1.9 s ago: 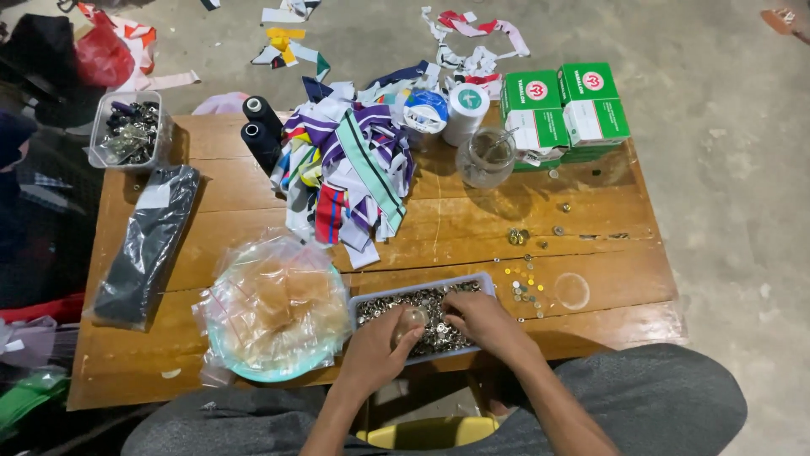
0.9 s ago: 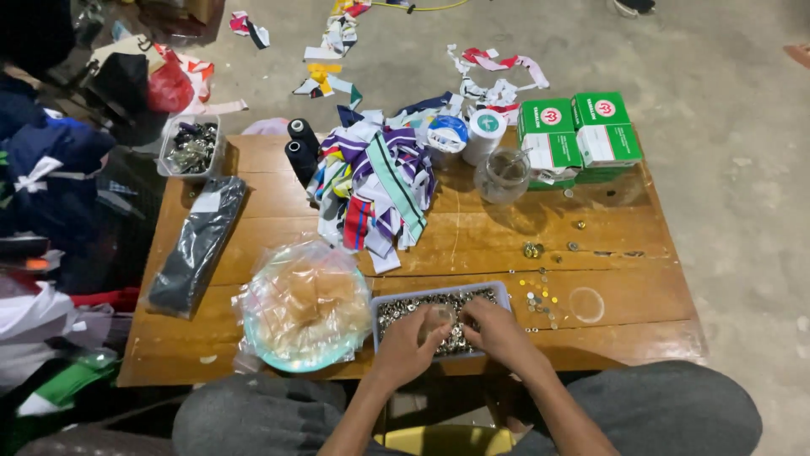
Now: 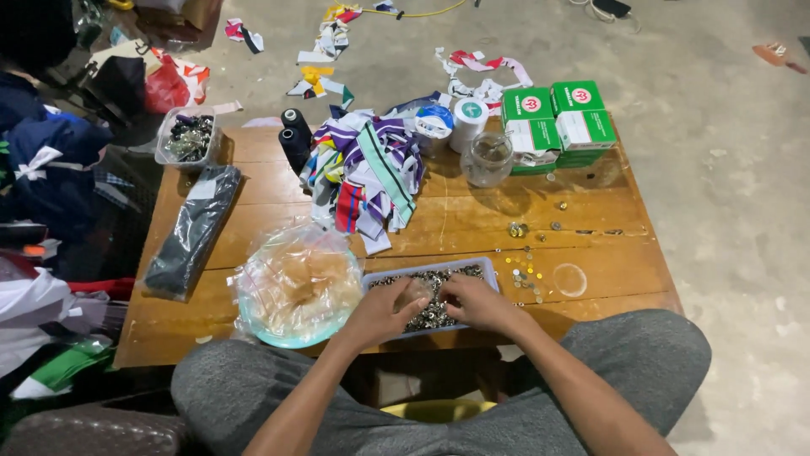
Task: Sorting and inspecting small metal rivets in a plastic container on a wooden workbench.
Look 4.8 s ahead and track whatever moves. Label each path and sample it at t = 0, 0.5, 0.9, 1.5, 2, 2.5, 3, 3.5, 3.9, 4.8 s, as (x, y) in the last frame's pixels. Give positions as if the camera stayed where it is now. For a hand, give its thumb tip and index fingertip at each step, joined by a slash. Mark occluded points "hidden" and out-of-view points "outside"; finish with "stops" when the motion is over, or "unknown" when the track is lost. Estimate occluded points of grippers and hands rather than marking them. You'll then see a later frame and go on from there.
small clear plastic cup: (416, 294) (421, 300) (421, 292) (377, 281) (383, 284) (400, 281) (391, 284) (395, 285) (396, 287) (408, 284)
left hand: (428, 302)/(419, 287) (439, 309)/(422, 302) (444, 301)/(424, 277) (396, 279)/(390, 269) (400, 280)/(394, 271) (420, 284)/(410, 272) (408, 288)/(401, 277) (410, 288)/(403, 280) (412, 290)/(403, 282) (422, 291)/(412, 279)
right hand: (447, 311)/(442, 303) (445, 304)/(440, 298) (458, 296)/(450, 289) (437, 297)/(429, 288) (442, 303)/(432, 297) (466, 295)/(453, 281) (456, 282)/(448, 277) (454, 280)/(453, 276) (461, 277)/(459, 272) (462, 289)/(460, 282)

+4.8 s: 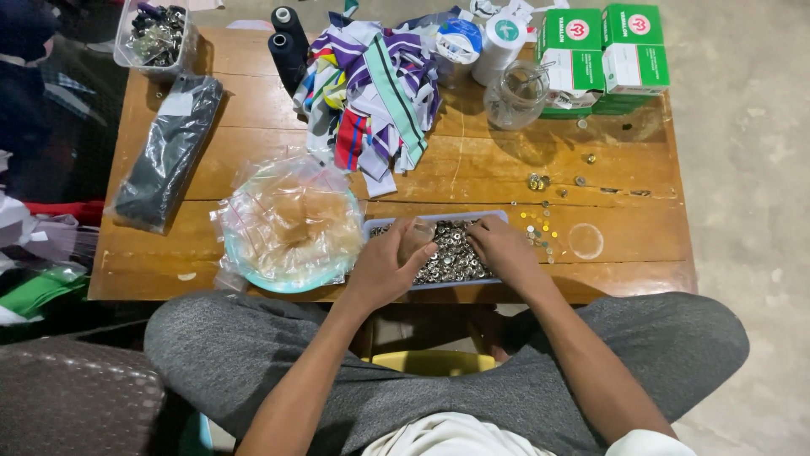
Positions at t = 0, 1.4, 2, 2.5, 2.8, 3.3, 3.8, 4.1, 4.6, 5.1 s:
small clear plastic cup: (418, 236) (437, 248) (441, 251) (433, 254) (435, 253) (433, 254) (431, 246) stops
left hand: (434, 246)/(422, 230) (435, 267)/(433, 242) (440, 267)/(435, 246) (435, 270)/(429, 246) (434, 271)/(430, 247) (437, 269)/(431, 248) (431, 264)/(427, 242) stops
right hand: (470, 240)/(468, 233) (479, 240)/(479, 233) (470, 236)/(472, 230) (452, 244)/(464, 223) (448, 247)/(448, 228) (470, 246)/(458, 234) (472, 240)/(455, 226) (476, 249)/(458, 230) (462, 252)/(463, 234) (459, 247)/(455, 237)

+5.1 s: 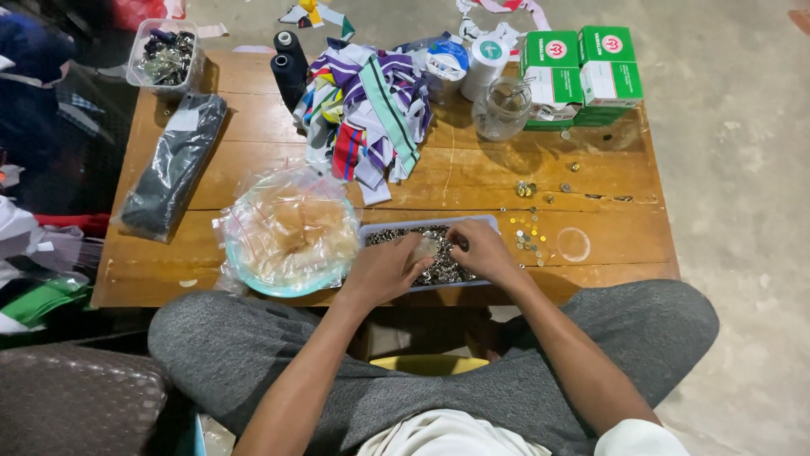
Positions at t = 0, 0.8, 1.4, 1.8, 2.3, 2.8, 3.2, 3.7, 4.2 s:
right hand: (452, 253)/(449, 244) (457, 241)/(445, 232) (446, 241)/(439, 231) (472, 245)/(466, 235) (453, 250)/(452, 240) (461, 244)/(459, 237) (462, 239)/(461, 233) (461, 241)/(458, 231) (465, 247)/(460, 230)

